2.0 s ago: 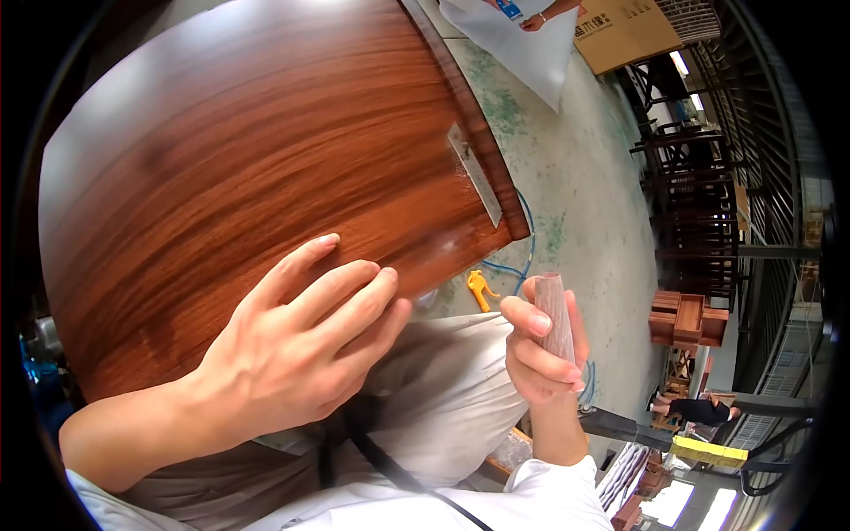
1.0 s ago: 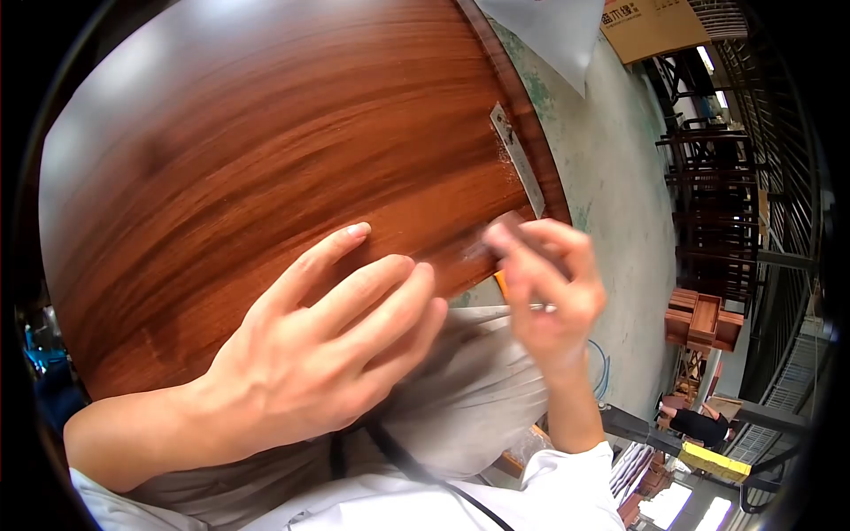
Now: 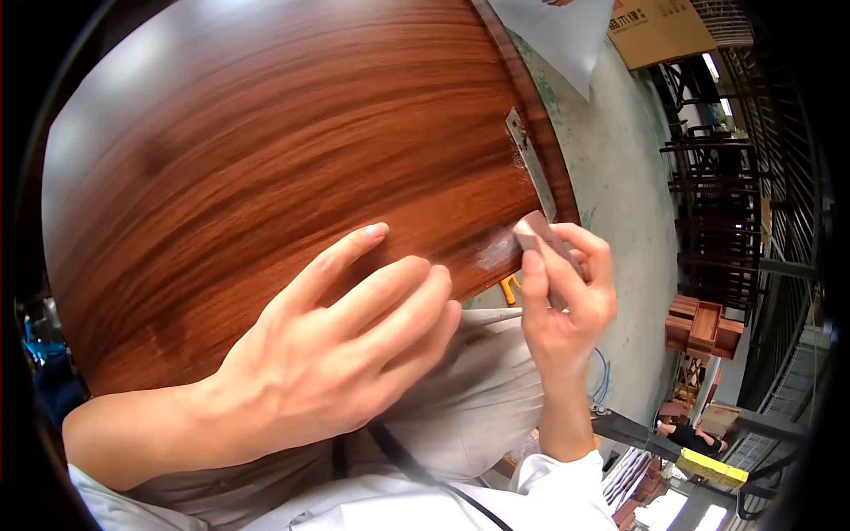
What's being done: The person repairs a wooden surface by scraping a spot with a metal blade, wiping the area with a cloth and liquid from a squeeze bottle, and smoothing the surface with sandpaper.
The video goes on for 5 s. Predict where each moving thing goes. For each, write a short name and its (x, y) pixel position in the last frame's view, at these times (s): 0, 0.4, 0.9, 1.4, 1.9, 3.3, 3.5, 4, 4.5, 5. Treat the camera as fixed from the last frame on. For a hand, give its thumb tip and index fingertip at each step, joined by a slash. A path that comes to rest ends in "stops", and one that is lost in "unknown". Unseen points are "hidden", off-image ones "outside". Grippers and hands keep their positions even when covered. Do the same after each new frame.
folded brown sandpaper: (550, 248) (550, 248) (524, 290) (575, 327) (564, 280) (522, 299) (533, 290) (519, 300) (545, 284) (561, 264)
right hand: (517, 269)/(518, 234) (513, 273)/(515, 235) (491, 303)/(485, 270) (576, 311)/(552, 284) (528, 280)/(532, 248) (484, 299)/(471, 271) (497, 295)/(486, 261) (485, 305)/(474, 275) (510, 280)/(500, 255) (526, 272)/(523, 241)

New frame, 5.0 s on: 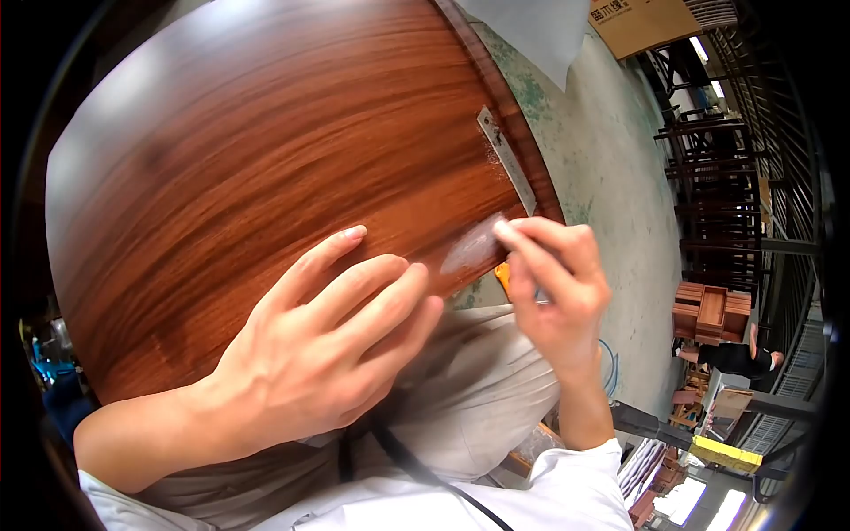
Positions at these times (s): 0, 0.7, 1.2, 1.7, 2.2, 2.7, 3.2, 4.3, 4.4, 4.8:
folded brown sandpaper: (542, 255) (540, 270) (516, 247) (517, 240) (520, 239) (585, 265) (573, 283) (524, 255) (532, 251) (533, 249)
right hand: (509, 266)/(501, 235) (526, 276)/(511, 247) (504, 252)/(498, 233) (507, 253)/(494, 229) (516, 251)/(499, 230) (588, 280)/(572, 247) (598, 281)/(557, 243) (507, 276)/(484, 245) (518, 269)/(494, 235) (516, 269)/(493, 237)

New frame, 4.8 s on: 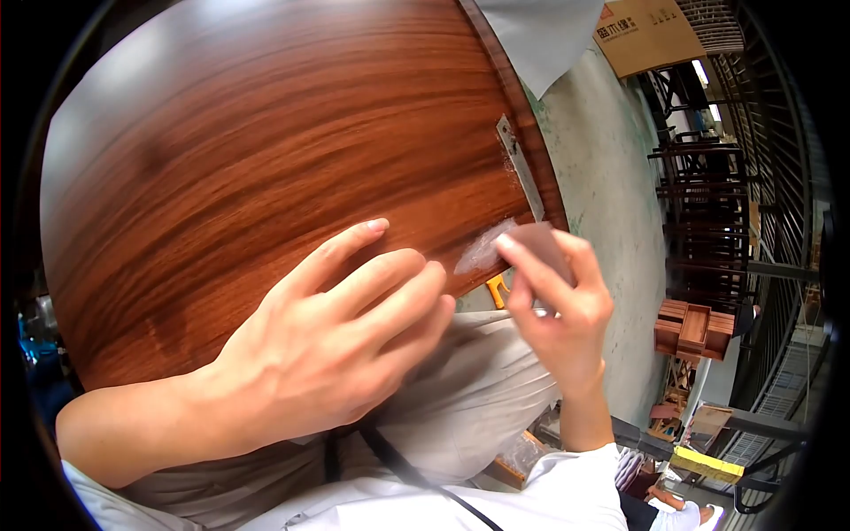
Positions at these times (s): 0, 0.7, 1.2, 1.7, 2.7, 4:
folded brown sandpaper: (542, 255) (537, 242) (543, 253) (534, 282) (572, 275) (521, 268)
left hand: (383, 349)/(440, 308) (386, 346)/(438, 304) (382, 344)/(438, 302) (384, 360)/(440, 321) (383, 340)/(431, 313) (377, 323)/(441, 283)
right hand: (523, 273)/(507, 240) (518, 267)/(503, 225) (523, 275)/(506, 237) (517, 298)/(497, 265) (540, 288)/(546, 260) (500, 290)/(489, 254)

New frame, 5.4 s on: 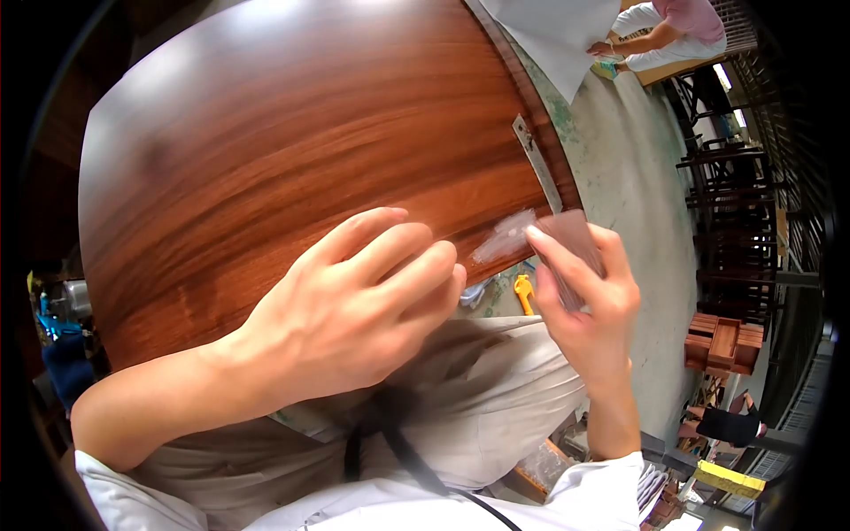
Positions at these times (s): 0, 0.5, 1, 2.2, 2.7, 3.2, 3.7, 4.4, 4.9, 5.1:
folded brown sandpaper: (568, 252) (590, 295) (544, 254) (553, 232) (559, 241) (562, 240) (553, 254) (548, 247) (538, 250) (558, 245)
right hand: (543, 266)/(541, 234) (586, 291)/(563, 261) (518, 276)/(516, 249) (531, 254)/(519, 225) (537, 260)/(527, 230) (537, 257)/(533, 226) (531, 271)/(519, 242) (523, 264)/(516, 232) (511, 272)/(502, 239) (533, 264)/(528, 233)

